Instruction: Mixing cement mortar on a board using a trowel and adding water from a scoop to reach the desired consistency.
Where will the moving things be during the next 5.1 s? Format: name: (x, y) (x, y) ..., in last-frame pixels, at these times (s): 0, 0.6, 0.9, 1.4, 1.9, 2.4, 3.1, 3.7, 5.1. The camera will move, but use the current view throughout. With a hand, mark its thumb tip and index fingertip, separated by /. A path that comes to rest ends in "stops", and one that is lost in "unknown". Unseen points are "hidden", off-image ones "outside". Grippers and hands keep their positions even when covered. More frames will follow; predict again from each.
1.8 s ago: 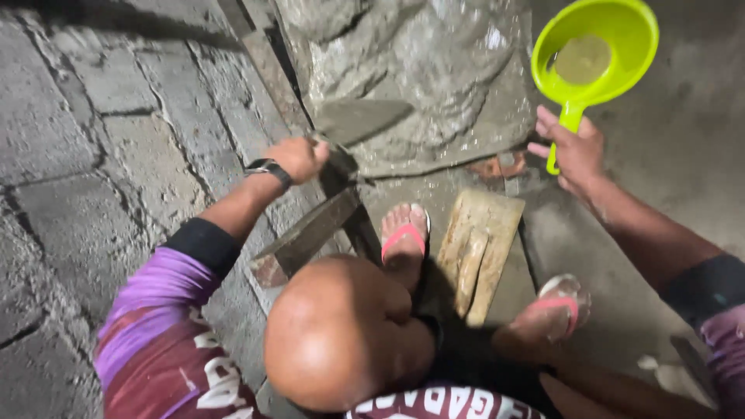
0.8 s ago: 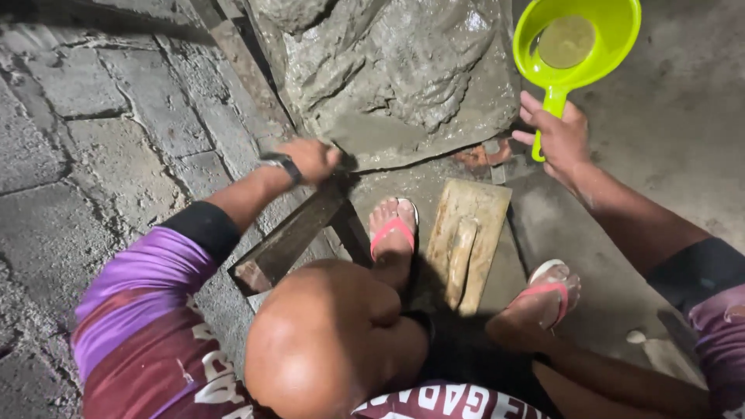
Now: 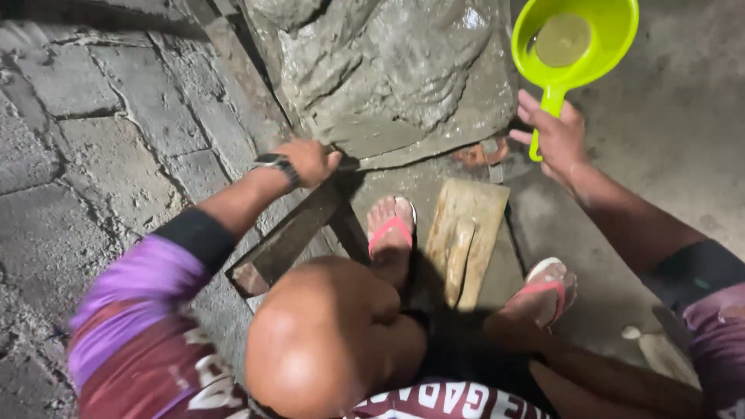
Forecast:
metal masonry trowel: (365, 135) (354, 109) (333, 75) (379, 79) (375, 58) (348, 34) (429, 91) (384, 85) outside
left hand: (341, 161)/(319, 173) (334, 141)/(313, 153) (304, 97)/(291, 114) (351, 116)/(348, 130) (349, 102)/(344, 102) (330, 77)/(325, 81) (396, 118)/(388, 127) (348, 117)/(339, 115) (334, 0)/(321, 5)

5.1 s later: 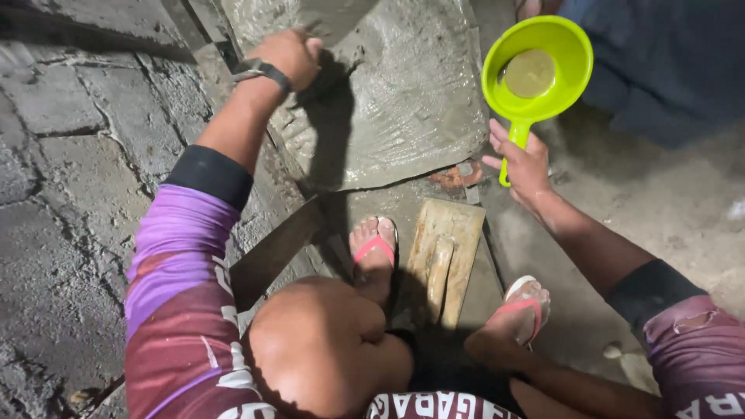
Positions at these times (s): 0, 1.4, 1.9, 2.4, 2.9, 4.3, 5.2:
metal masonry trowel: (334, 16) (354, 69) (356, 64) (361, 23) (293, 62) (307, 135) (301, 81)
left hand: (316, 41)/(305, 44) (319, 114)/(318, 112) (322, 115)/(318, 118) (327, 63)/(330, 54) (256, 102)/(260, 110) (278, 194)/(275, 186) (275, 110)/(259, 126)

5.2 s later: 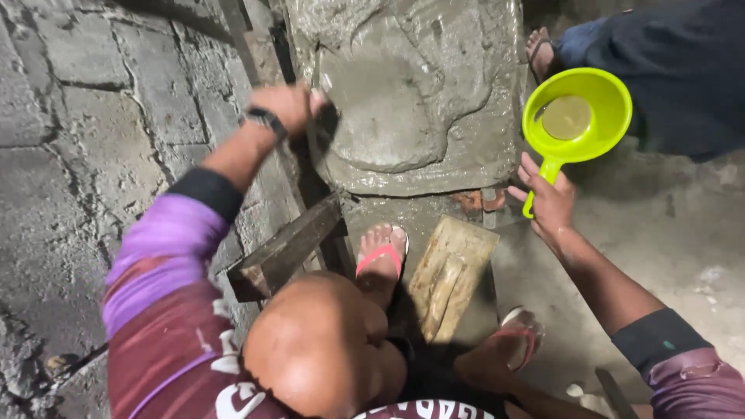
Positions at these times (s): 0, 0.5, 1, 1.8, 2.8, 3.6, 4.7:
metal masonry trowel: (353, 79) (362, 102) (388, 144) (395, 96) (402, 151) (381, 121) (360, 106)
left hand: (323, 102)/(301, 115) (325, 126)/(306, 137) (352, 157)/(335, 161) (366, 119)/(353, 136) (363, 166)/(350, 171) (323, 153)/(322, 147) (307, 134)/(312, 133)

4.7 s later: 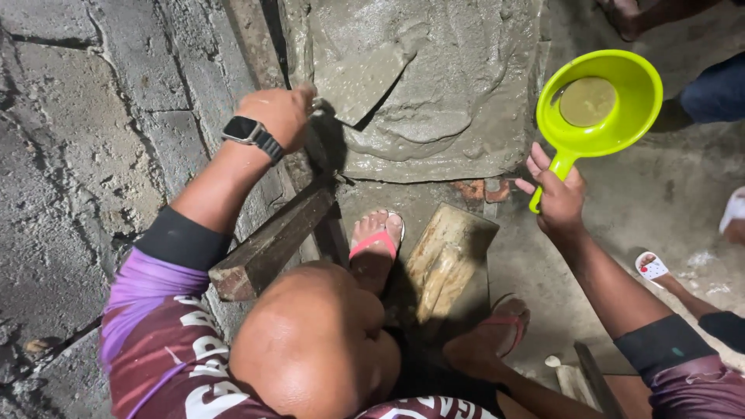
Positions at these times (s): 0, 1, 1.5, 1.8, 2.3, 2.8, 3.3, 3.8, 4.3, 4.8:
metal masonry trowel: (359, 86) (525, 173) (529, 163) (532, 159) (401, 11) (426, 77) (433, 82) outside (386, 2) outside
lime green plastic water scoop: (596, 109) outside outside outside (640, 139) (601, 120) (596, 125) stops
left hand: (298, 117)/(304, 115) (431, 174)/(433, 162) (419, 131)/(410, 137) (448, 163)/(460, 159) (359, 46)/(342, 34) (358, 102)/(353, 84) (374, 103)/(361, 98) (360, 57)/(360, 26) (336, 37)/(333, 31) (297, 33)/(296, 20)
right hand: (535, 173)/(544, 152) (682, 240)/(677, 220) (661, 248)/(648, 238) (695, 259)/(686, 253) (574, 204)/(572, 190) (544, 190)/(542, 164) (543, 188)/(545, 162) (534, 190)/(537, 166) stops

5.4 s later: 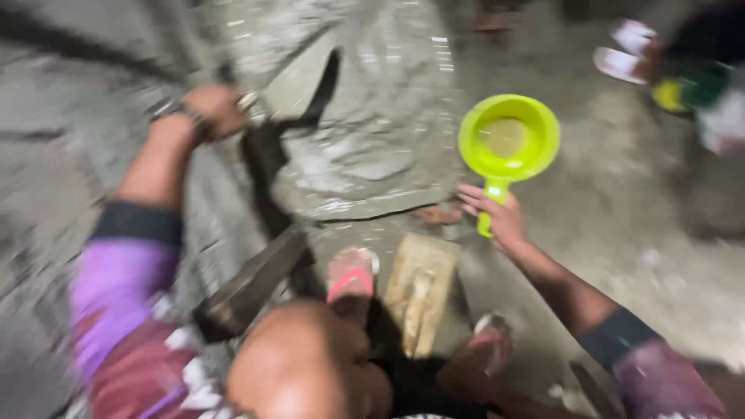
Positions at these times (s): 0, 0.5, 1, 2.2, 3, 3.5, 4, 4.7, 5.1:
metal masonry trowel: (293, 84) (295, 111) (315, 122) (359, 12) (333, 28) (295, 30) (287, 46) (270, 85) (272, 72)
left hand: (249, 118)/(237, 123) (249, 138)/(250, 116) (261, 158)/(262, 159) (308, 38)/(314, 27) (286, 85)/(298, 58) (245, 84)/(259, 46) (240, 102)/(247, 57) (252, 136)/(246, 99) (244, 133)/(241, 87)
right hand: (471, 201)/(470, 190) (478, 202)/(473, 184) (476, 205)/(472, 190) (483, 207)/(473, 192) (480, 200)/(476, 182) (480, 201)/(479, 176) (481, 198)/(478, 177) (464, 205)/(461, 180) (475, 202)/(472, 178)

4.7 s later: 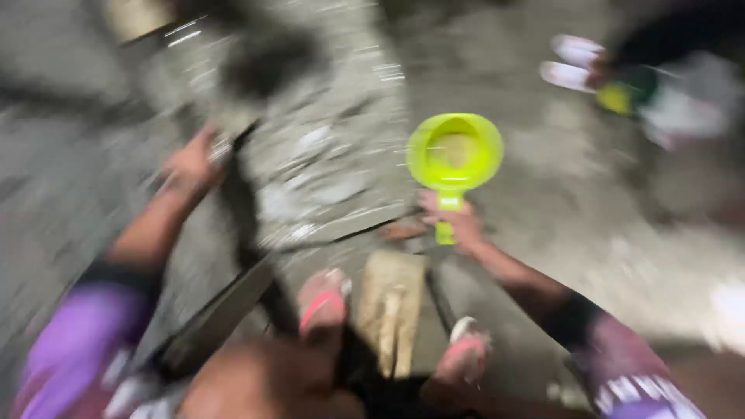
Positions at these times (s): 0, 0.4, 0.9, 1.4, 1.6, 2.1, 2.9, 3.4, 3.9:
metal masonry trowel: (236, 116) (233, 104) (205, 109) (220, 96) (260, 123) (213, 72) (289, 152) (279, 136) (279, 135)
left hand: (221, 164)/(214, 131) (209, 161)/(204, 120) (204, 162)/(189, 137) (212, 151)/(210, 125) (248, 186)/(252, 156) (192, 121)/(192, 89) (251, 213)/(272, 175) (237, 183)/(247, 148) (239, 192)/(241, 151)

